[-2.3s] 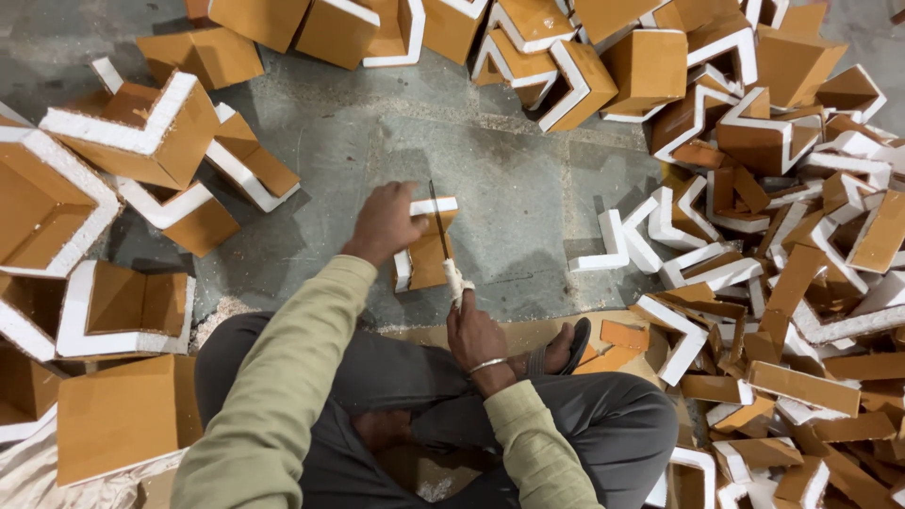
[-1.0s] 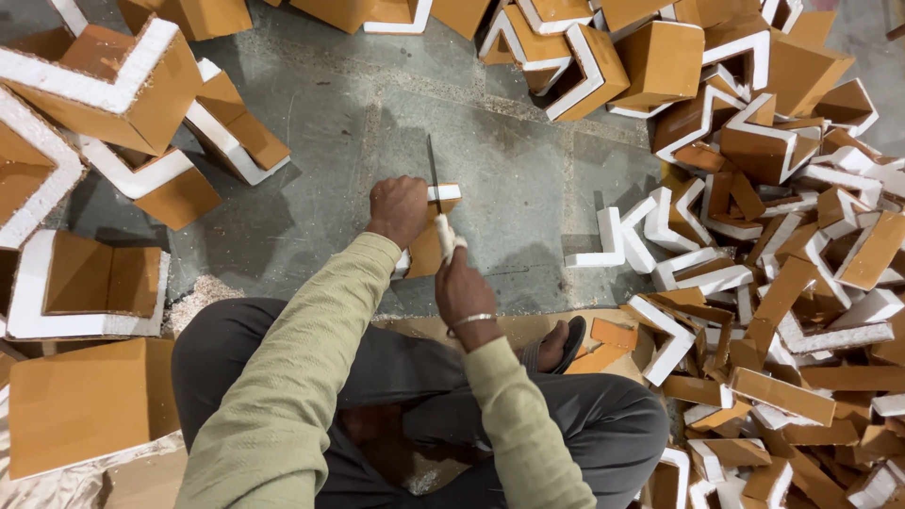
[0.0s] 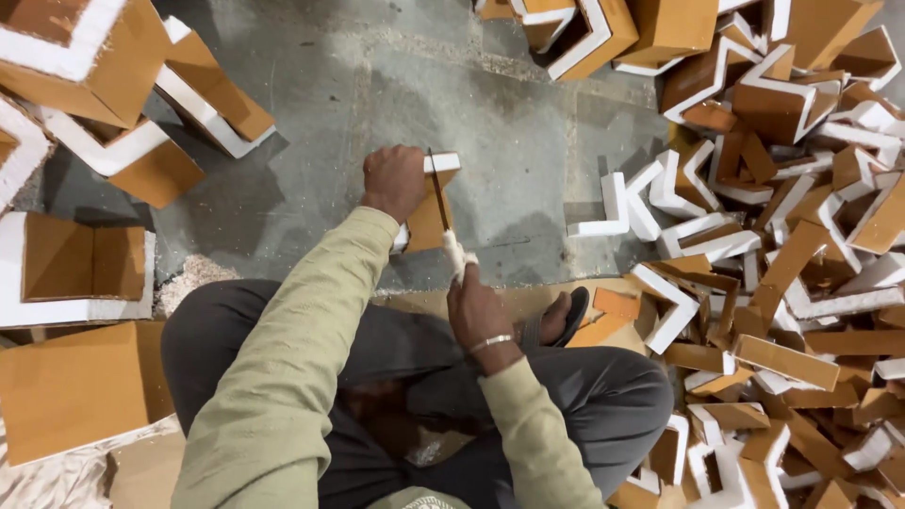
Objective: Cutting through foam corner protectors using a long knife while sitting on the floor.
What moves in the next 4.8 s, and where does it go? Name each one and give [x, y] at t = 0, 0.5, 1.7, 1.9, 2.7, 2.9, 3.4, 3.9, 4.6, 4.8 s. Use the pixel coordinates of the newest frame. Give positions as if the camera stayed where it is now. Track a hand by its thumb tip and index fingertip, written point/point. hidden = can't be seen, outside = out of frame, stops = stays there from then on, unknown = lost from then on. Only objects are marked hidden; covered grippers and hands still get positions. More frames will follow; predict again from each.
long knife with white wrapped handle: [448, 235] [450, 240] [435, 215] [432, 221] [444, 238] [462, 270] [447, 264] [442, 262] [446, 254] [444, 253]
right hand: [453, 282]/[470, 270] [454, 282]/[470, 264] [441, 244]/[449, 239] [435, 249]/[445, 243] [445, 289]/[462, 272] [466, 317]/[482, 304] [455, 310]/[470, 299] [453, 307]/[466, 293] [452, 296]/[465, 283] [450, 296]/[464, 284]

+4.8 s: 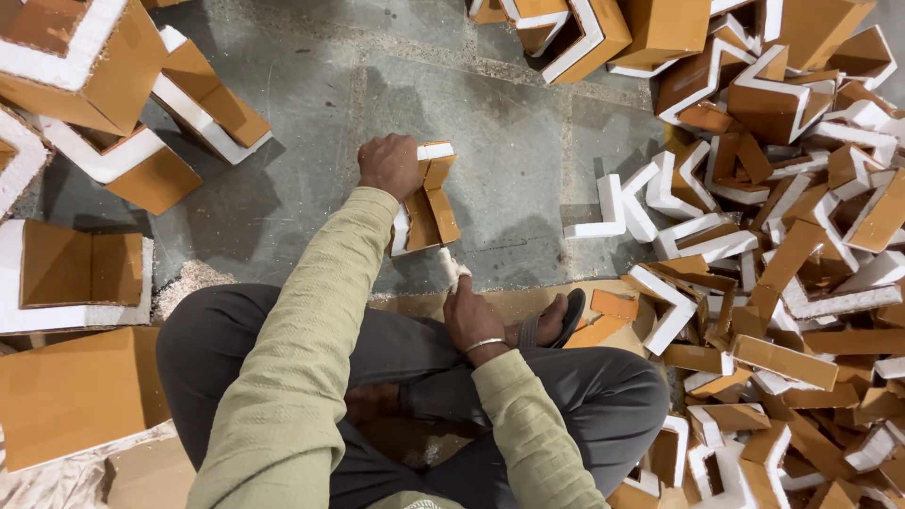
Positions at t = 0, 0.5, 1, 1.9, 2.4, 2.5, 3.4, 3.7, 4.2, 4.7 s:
long knife with white wrapped handle: [444, 250] [444, 256] [461, 286] [456, 216] [451, 210] [448, 196] [450, 253] [438, 186] [434, 193] [435, 213]
brown and white foam corner protector: [424, 198] [424, 203] [418, 209] [419, 162] [420, 161] [421, 162] [415, 165] [411, 154] [412, 156] [414, 165]
left hand: [409, 172]/[407, 162] [410, 179]/[408, 162] [404, 191]/[395, 171] [422, 184]/[423, 178] [423, 193]/[422, 181] [423, 195]/[422, 182] [421, 170]/[419, 173] [427, 182]/[421, 174] stops
right hand: [451, 292]/[464, 280] [451, 301]/[465, 286] [473, 333]/[485, 315] [461, 264]/[477, 246] [454, 261]/[470, 249] [452, 243]/[466, 235] [455, 303]/[472, 282] [441, 228]/[453, 221] [440, 231]/[449, 229] [441, 248]/[452, 241]

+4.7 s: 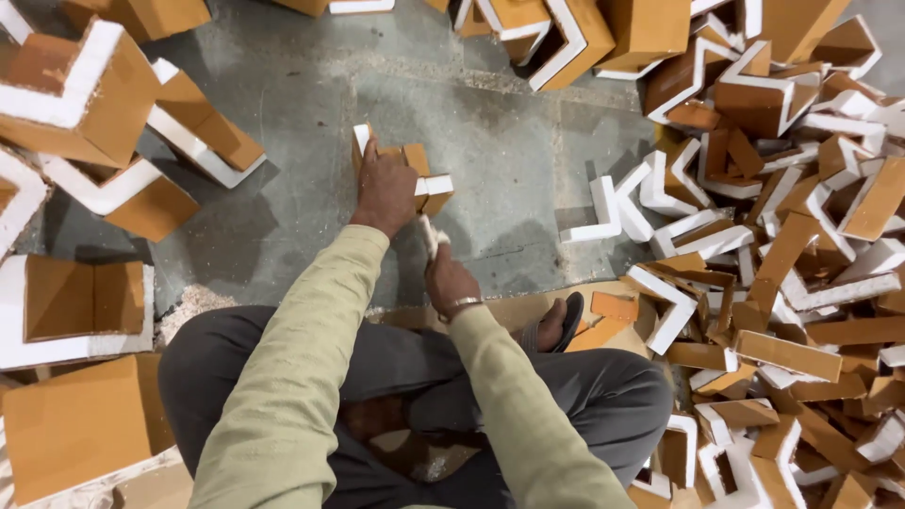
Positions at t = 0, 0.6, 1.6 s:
long knife with white wrapped handle: [424, 219] [439, 236] [444, 245]
brown and white foam corner protector: [400, 173] [413, 191] [414, 198]
left hand: [408, 189]/[405, 181] [416, 207]/[408, 186] [474, 198]/[432, 173]
right hand: [431, 255]/[442, 247] [447, 278]/[458, 269] [456, 283]/[463, 280]

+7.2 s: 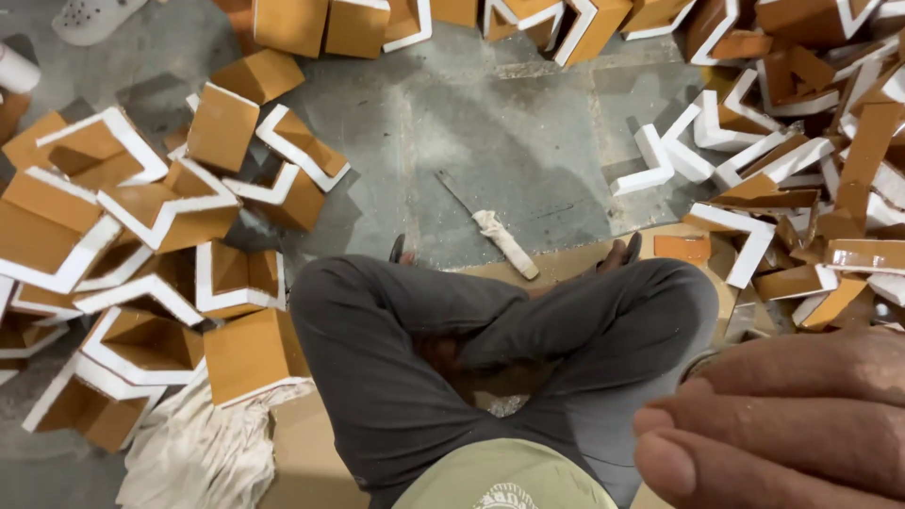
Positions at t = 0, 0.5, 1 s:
right hand: [658, 497]/[651, 441] [584, 264]/[584, 217] [505, 237]/[520, 223]

